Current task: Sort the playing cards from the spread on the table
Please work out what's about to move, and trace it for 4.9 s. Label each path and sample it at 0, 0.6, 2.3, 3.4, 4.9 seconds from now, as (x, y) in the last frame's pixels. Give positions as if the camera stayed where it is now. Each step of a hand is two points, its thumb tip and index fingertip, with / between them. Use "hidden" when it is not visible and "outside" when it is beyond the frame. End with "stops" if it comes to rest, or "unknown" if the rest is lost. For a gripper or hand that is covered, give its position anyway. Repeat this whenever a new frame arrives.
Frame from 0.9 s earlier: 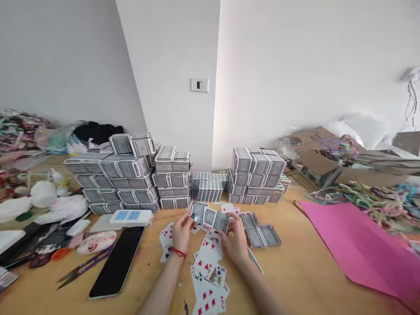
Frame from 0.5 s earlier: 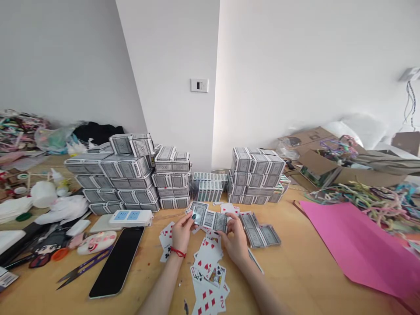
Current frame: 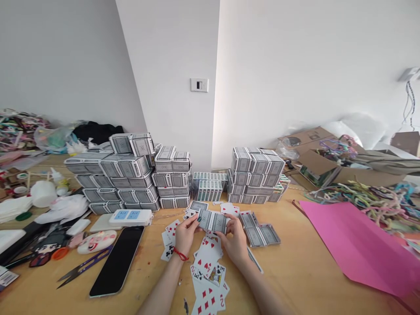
strip of folded gray-backed cards: (213, 220) (212, 220) (209, 212) stops
black-suit face card: (256, 261) (256, 261) (237, 257) (233, 264) (217, 224)
left hand: (198, 221)/(198, 214) (199, 221)/(199, 214) (173, 240)/(176, 222) (204, 229)/(200, 225) (211, 229)/(214, 225)
right hand: (221, 231)/(227, 229) (221, 229)/(226, 223) (244, 260)/(238, 252) (237, 258)/(231, 251) (223, 228)/(221, 232)

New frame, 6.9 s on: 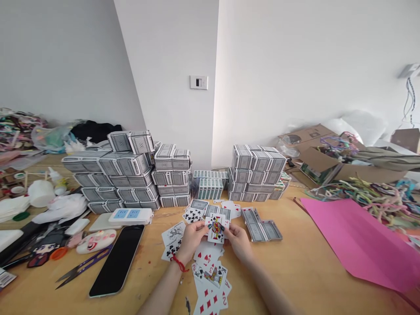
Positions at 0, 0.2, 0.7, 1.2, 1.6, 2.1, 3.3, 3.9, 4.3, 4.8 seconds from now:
red number card: (208, 224) (208, 224) (208, 224) (226, 224) (226, 225) (226, 226) (225, 229) (224, 230) (225, 231) (229, 225)
left hand: (211, 227)/(214, 224) (211, 227)/(214, 224) (209, 225)/(212, 224) (210, 229)/(214, 223) (213, 229)/(216, 223) (213, 229)/(215, 227) (208, 224)/(208, 233) (209, 225)/(206, 237) (209, 225)/(208, 235) (209, 225)/(213, 232)
right hand: (224, 228)/(218, 226) (224, 227)/(218, 226) (225, 228)/(218, 227) (225, 229)/(220, 229) (225, 230)/(218, 227) (224, 230)/(217, 229) (220, 232)/(217, 233) (220, 235)/(215, 232) (220, 236)/(218, 238) (224, 228)/(222, 228)

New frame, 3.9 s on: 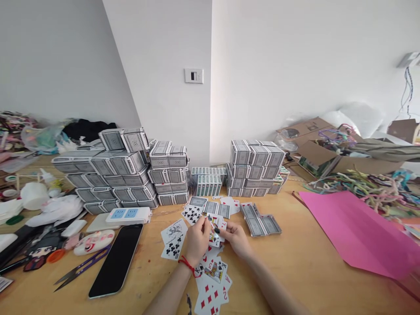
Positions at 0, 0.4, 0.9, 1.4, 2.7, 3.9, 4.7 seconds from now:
black-suit face card: (215, 231) (215, 232) (218, 223) (220, 225) (215, 241) stops
red number card: (224, 226) (224, 227) (228, 221) (229, 222) (226, 247) stops
left hand: (208, 222)/(205, 233) (209, 222)/(207, 231) (209, 221)/(213, 228) (212, 225)/(216, 231) (213, 228)/(209, 237) (214, 230)/(208, 237) (213, 227)/(209, 236)
right hand: (219, 231)/(214, 229) (219, 233)/(218, 234) (223, 224)/(221, 224) (225, 225)/(221, 221) (220, 232)/(219, 235) (217, 236)/(218, 238) (219, 232)/(222, 237)

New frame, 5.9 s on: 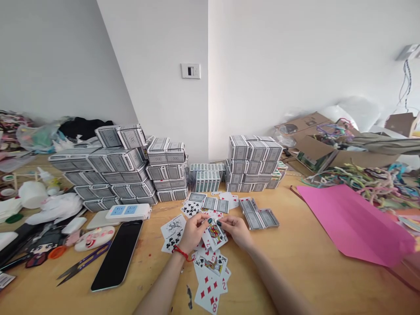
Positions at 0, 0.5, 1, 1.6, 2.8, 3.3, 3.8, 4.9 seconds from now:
black-suit face card: (216, 232) (215, 225) (215, 225) (215, 225) (216, 223) (215, 226) stops
red number card: (207, 241) (205, 221) (206, 219) (206, 219) (207, 218) hidden hidden hidden

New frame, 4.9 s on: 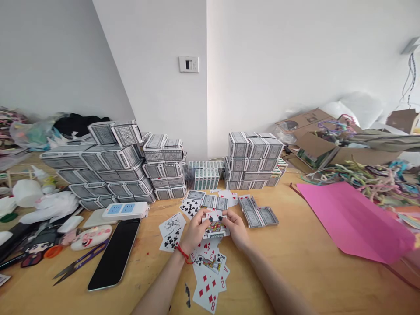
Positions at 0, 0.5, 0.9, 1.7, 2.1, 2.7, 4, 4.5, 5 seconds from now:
black-suit face card: (215, 225) (216, 226) (216, 226) (217, 224) (216, 226) (215, 229) (213, 230) (213, 234) (215, 228)
right hand: (221, 218)/(222, 217) (220, 219)/(221, 217) (220, 220)/(222, 218) (223, 219)/(223, 218) (224, 219)/(221, 218) (219, 219)/(218, 225) (216, 228)/(220, 230) (214, 227)/(219, 230) (216, 221)/(217, 224)

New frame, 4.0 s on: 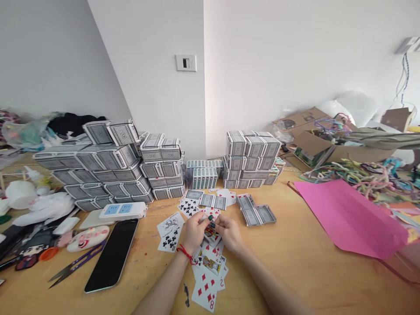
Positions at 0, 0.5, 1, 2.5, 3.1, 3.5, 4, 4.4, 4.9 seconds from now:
black-suit face card: (211, 229) (211, 234) (213, 227) (214, 225) (214, 227) (214, 228) (214, 230) (215, 226) (212, 221)
left hand: (210, 220)/(206, 227) (208, 218)/(204, 227) (210, 218)/(208, 225) (210, 219)/(208, 220) (210, 221)/(209, 223) (211, 221)/(213, 223) (213, 223)/(213, 224) (211, 219)/(210, 223) (207, 216)/(207, 214)
right hand: (214, 227)/(219, 230) (213, 227)/(218, 229) (215, 220)/(216, 224) (217, 220)/(217, 221) (217, 223)/(218, 224) (218, 222)/(218, 223) (218, 222)/(216, 224) (218, 219)/(220, 222) (221, 216)/(217, 217)

